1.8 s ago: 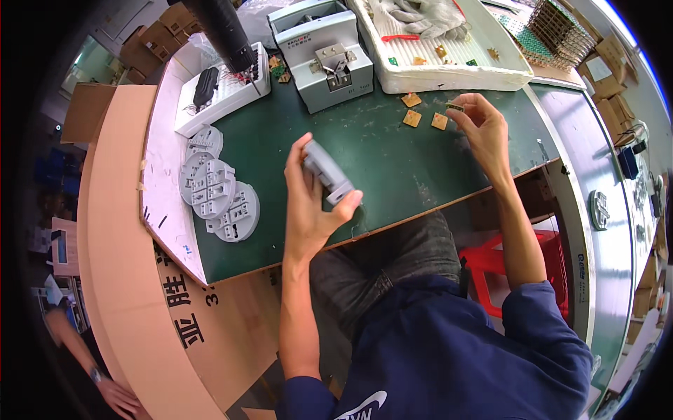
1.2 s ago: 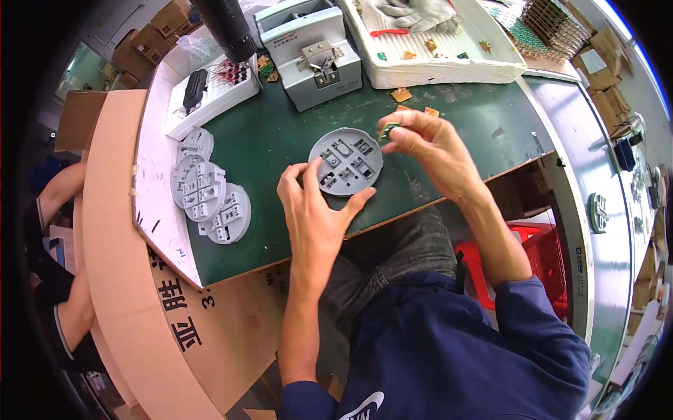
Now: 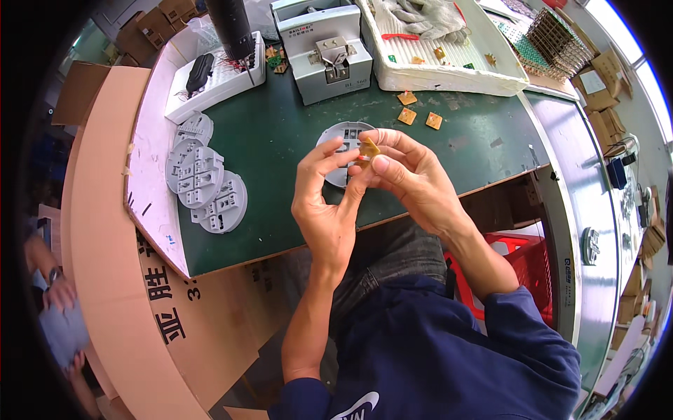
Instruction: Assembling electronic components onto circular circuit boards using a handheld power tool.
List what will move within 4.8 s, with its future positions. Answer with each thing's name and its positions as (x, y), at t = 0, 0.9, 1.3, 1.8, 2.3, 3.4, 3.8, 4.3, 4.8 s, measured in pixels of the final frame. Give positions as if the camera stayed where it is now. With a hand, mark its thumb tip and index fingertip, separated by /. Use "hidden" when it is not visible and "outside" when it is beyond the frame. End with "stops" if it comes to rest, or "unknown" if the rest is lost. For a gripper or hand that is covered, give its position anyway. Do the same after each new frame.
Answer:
small square circuit board: (369, 148) (379, 170) (380, 162) (376, 166) (360, 126) (349, 132) stops
black electric screwdriver: (231, 25) (231, 25) (231, 25) (231, 25) (231, 25) (231, 25) (278, 11) (331, 10) (356, 47)
left hand: (367, 170)/(349, 153) (367, 180)/(364, 168) (362, 181)/(359, 165) (366, 182)/(358, 168) (381, 182)/(337, 126) (379, 176)/(333, 136) stops
right hand: (374, 161)/(360, 137) (379, 184)/(366, 157) (387, 170)/(367, 147) (386, 171)/(368, 146) (364, 132)/(361, 114) (270, 25)/(274, 0) outside outside (317, 32)/(332, 31)

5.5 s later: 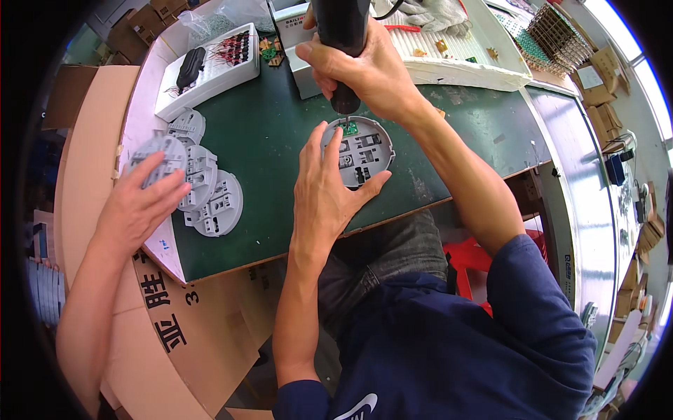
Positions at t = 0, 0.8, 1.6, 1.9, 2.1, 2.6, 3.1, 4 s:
round gray plastic housing: (357, 151) (352, 155) (570, 142) (588, 185) (588, 265) stops
round gray plastic housing: (158, 163) (191, 166) (317, 162) (333, 169) (333, 178) (329, 164) (330, 156) (330, 156)
small square circuit board: (438, 116) (438, 116) (438, 116) (438, 116) (438, 116) (438, 116) (397, 136) (380, 169)
black electric screwdriver: (343, 44) (338, 9) outside stops
left hand: (385, 175)/(337, 129) (204, 146)/(155, 151) (332, 184)/(285, 121) (363, 194)/(301, 146) (337, 212)/(330, 191) (357, 199)/(339, 170) (391, 181)/(370, 149) (368, 183)/(374, 166)
right hand: (297, 49)/(316, 41) (305, 20)/(315, 7) (569, 129)/(563, 125) (591, 175)/(589, 177) (590, 180)/(600, 188) (445, 120)/(449, 96) (402, 155)/(401, 119) (388, 185)/(375, 156)

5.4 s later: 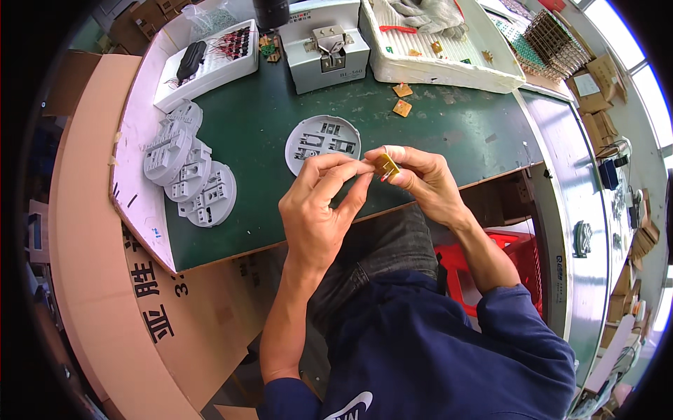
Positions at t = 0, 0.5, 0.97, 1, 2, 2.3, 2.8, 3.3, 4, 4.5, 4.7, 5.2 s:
round gray plastic housing: (323, 147) (327, 151) (332, 151) (333, 151) (334, 151) (333, 151) (334, 151) (335, 150) (336, 149) (331, 150) (331, 150) (388, 130)
small square circuit board: (386, 166) (340, 115) (329, 127) (329, 127) (329, 128) (329, 128) (329, 128) (329, 128) (329, 128) (329, 128) (329, 128) hidden
black electric screwdriver: (271, 12) (271, 12) (271, 12) (271, 12) (289, 7) outside (338, 26) (342, 47) (322, 52) (323, 16) (324, 2) (260, 21)
left hand: (366, 178)/(364, 165) (352, 185)/(306, 120) (364, 172)/(313, 126) (364, 171)/(314, 126) (363, 170)/(314, 129) stops
right hand: (384, 178)/(366, 155) (349, 123)/(346, 101) (335, 131)/(335, 117) (336, 132)/(335, 118) outside outside outside (301, 7)/(311, 8) (271, 35)/(293, 40) outside (313, 42)/outside (400, 156)/(390, 119)

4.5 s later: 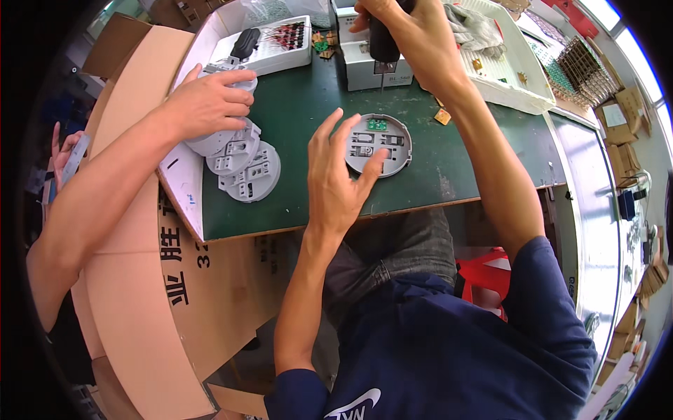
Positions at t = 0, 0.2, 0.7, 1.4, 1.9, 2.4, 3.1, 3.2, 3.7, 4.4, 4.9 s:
round gray plastic housing: (377, 146) (377, 146) (432, 133) (596, 213) (605, 244) stops
round gray plastic housing: hidden hidden (219, 112) (231, 108) (259, 94) (312, 76) (333, 102) (354, 128) (377, 163) (404, 135) (404, 135)
small square circuit board: (443, 117) (443, 117) (443, 117) (443, 117) (443, 117) (443, 117) (449, 118) (449, 116) (430, 128) (427, 127) (405, 164)
black electric screwdriver: (386, 25) (386, 12) (327, 19) stops
left hand: (387, 157)/(353, 118) (334, 155)/(331, 140) (290, 174)/(251, 158) (247, 133)/(212, 133) (284, 99)/(240, 102) (325, 117)/(308, 91) (332, 133)/(322, 107) (353, 163)/(346, 137) (393, 204)/(378, 146) (368, 136)/(354, 113) (396, 156)/(400, 156)
right hand: outside (375, 46)/(393, 9) (436, 161)/(431, 126) (592, 221)/(602, 219) (611, 249)/(610, 248) (459, 135)/(456, 111) (442, 126)/(446, 105) (442, 126)/(446, 105) (424, 141)/(424, 117) (424, 139)/(421, 113) (411, 180)/(403, 134)

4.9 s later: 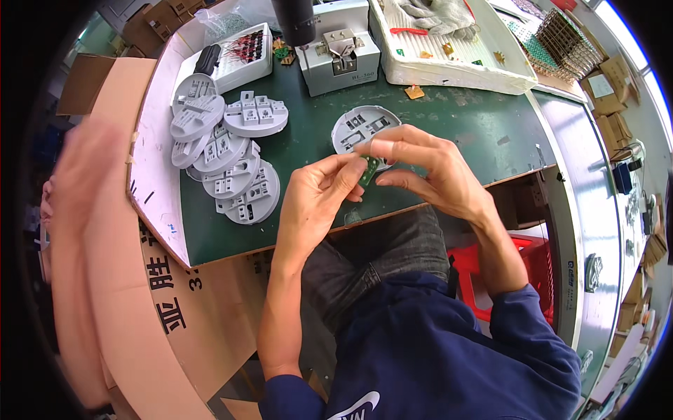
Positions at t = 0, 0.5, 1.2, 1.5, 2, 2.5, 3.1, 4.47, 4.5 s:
round gray plastic housing: (366, 136) (366, 136) (366, 136) (366, 136) (366, 136) (366, 136) (366, 136) (357, 152) (357, 152)
small square circuit board: (369, 171) (376, 178) (394, 170) (404, 168) (403, 172) (403, 169) (413, 134) (352, 132) (351, 131)
left hand: (361, 161)/(369, 159) (356, 171)/(376, 167) (378, 175)/(380, 166) (388, 174)/(388, 160) (386, 176)/(383, 165) (385, 182)/(380, 172) (391, 178)/(348, 127) (383, 185)/(339, 131) (384, 185)/(339, 131)
right hand: (381, 184)/(366, 137) (392, 184)/(375, 162) (396, 180)/(387, 155) (402, 183)/(393, 155) (408, 183)/(396, 157) (404, 185)/(395, 152) (410, 149)/(406, 123) (370, 143)/(356, 125) (370, 145)/(357, 127)

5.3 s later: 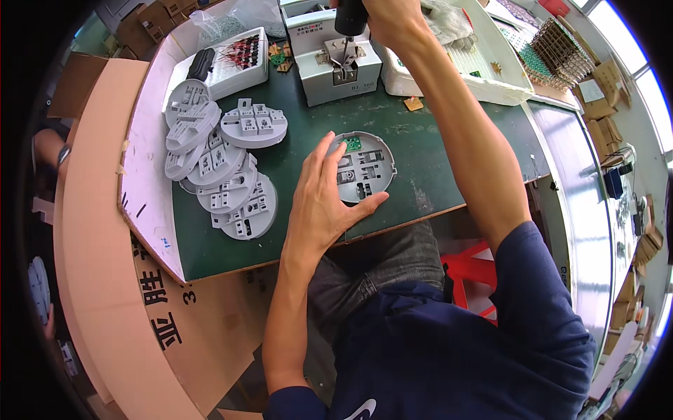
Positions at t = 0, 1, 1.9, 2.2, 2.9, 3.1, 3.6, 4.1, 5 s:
round gray plastic housing: hidden (361, 167) (362, 168) (361, 168) (360, 168) (360, 168) (356, 165) (367, 158) (580, 195)
round gray plastic housing: (253, 125) (253, 125) (253, 125) (253, 125) (253, 125) (253, 125) (253, 125) (269, 123) (335, 171)
small square circuit board: (352, 144) (352, 144) (352, 144) (352, 144) (352, 144) (352, 144) (352, 144) (364, 136) hidden
black electric screwdriver: (352, 15) (368, 63) (342, 69) (346, 70) (346, 74) (345, 72) (321, 34) (261, 14) (261, 14)
right hand: outside (326, 28)/(339, 34) (297, 64)/(314, 51) (299, 70)/(318, 64) (299, 81)/(315, 60) (295, 68)/(312, 51) (276, 35)/(301, 12) (379, 186)/(356, 154) (420, 118)/(443, 104)

